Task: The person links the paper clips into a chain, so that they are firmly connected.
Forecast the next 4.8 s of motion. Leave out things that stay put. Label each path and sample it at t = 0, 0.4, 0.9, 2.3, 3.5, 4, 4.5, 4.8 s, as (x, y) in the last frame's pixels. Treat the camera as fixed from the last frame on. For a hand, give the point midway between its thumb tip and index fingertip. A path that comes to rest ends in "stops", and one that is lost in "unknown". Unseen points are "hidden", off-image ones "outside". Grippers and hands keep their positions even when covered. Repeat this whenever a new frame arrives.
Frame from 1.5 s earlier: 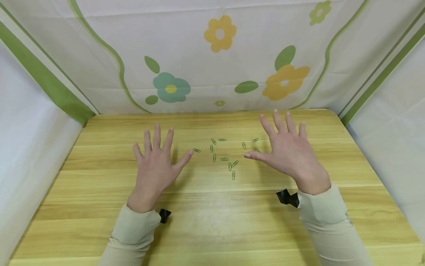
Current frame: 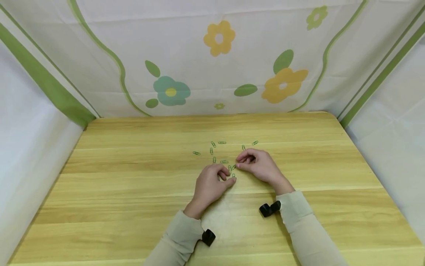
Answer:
green paper clip: (234, 177) (234, 177) (232, 176) (211, 152) (212, 154) (213, 155) stops
green paper clip: (234, 167) (234, 166) (234, 166) (234, 148) (230, 150) (227, 153) stops
left hand: (234, 179) (234, 179) (233, 179) (213, 157) (213, 159) stops
right hand: (237, 164) (235, 165) (237, 166) (237, 151) (232, 152) (229, 153) stops

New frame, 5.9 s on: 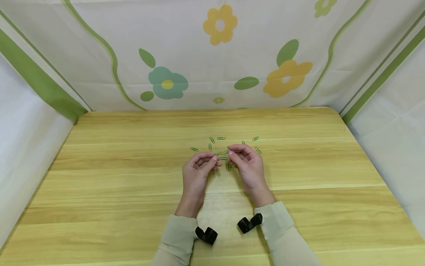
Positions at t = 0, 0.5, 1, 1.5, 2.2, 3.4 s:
green paper clip: (219, 154) (220, 155) (214, 153) (213, 155) (215, 154) (215, 144)
green paper clip: (226, 151) (225, 153) (225, 153) (226, 152) (227, 151) (224, 141)
left hand: (216, 156) (216, 156) (209, 154) (208, 154) (218, 156) (215, 145)
right hand: (229, 151) (228, 151) (229, 152) (229, 151) (231, 148) (228, 138)

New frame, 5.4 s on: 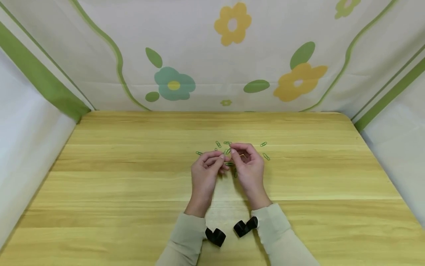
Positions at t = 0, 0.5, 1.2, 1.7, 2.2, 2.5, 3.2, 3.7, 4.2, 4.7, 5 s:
right hand: (232, 148) (228, 151) (227, 150) (223, 153) (225, 151) (233, 149) (229, 151) (236, 158) (237, 173) stops

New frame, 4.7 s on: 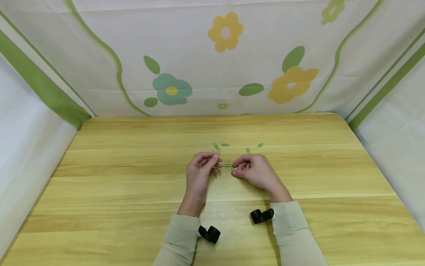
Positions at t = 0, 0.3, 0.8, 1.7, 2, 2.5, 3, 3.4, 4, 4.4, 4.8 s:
green paper clip: (218, 151) (218, 152) (220, 152) (222, 153) (223, 153) (225, 155) (226, 156) (226, 158) stops
green paper clip: (233, 173) (233, 173) (231, 176) (233, 161) (233, 158) stops
left hand: (218, 155) (218, 155) (219, 156) (222, 157) (222, 157) stops
right hand: (233, 172) (233, 173) (234, 175) (234, 160) (234, 158) (232, 155) (230, 155) (229, 155) (230, 157) (232, 157) (232, 154)

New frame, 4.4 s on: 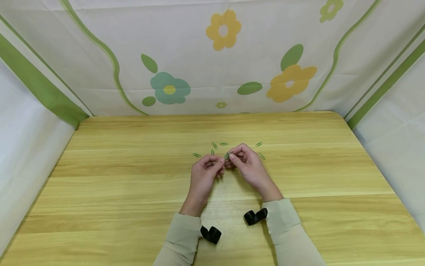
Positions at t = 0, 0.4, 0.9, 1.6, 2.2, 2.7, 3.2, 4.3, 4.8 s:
green paper clip: (227, 157) (229, 155) (228, 155) (226, 154) (236, 155) (229, 155) (220, 152) stops
green paper clip: (227, 165) (227, 165) (227, 165) (227, 165) (227, 165) (227, 165) (225, 166) (226, 164) (230, 152)
right hand: (230, 156) (230, 153) (230, 155) (228, 154) (238, 151) (232, 153) (225, 165) (227, 164) (232, 153)

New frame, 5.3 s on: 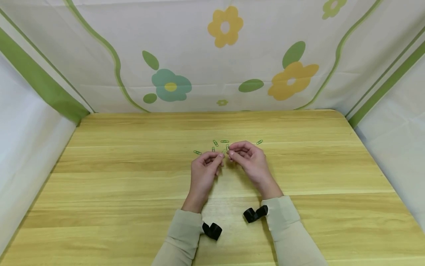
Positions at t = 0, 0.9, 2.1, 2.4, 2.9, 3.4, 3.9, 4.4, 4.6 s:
green paper clip: (263, 154) (263, 154) (263, 154) (263, 154) (263, 154) (260, 153) (257, 151) (246, 142) (243, 145)
right hand: (230, 152) (229, 152) (235, 149) (232, 153) (268, 141) (262, 151) (259, 151) (247, 141) (245, 142)

